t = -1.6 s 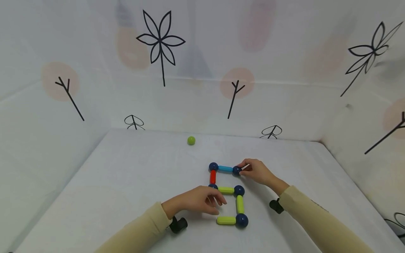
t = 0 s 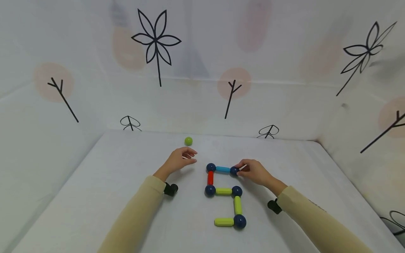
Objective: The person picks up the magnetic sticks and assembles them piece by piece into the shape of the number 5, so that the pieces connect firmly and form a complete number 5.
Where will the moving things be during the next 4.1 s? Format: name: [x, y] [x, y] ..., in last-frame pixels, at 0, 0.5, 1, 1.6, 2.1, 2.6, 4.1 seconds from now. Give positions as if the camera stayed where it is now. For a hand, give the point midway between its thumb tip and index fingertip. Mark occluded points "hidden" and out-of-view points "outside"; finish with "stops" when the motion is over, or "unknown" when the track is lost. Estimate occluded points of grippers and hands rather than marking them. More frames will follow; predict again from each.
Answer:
green magnetic ball: [189, 141] [189, 141] [188, 141] [192, 147] [191, 157] [192, 169] [206, 210]
left hand: [202, 158] [197, 148] [195, 142] [198, 146] [198, 157] [198, 170] [212, 210]
right hand: [243, 172] [242, 172] [243, 172] [243, 172] [243, 172] [243, 172] [244, 198]

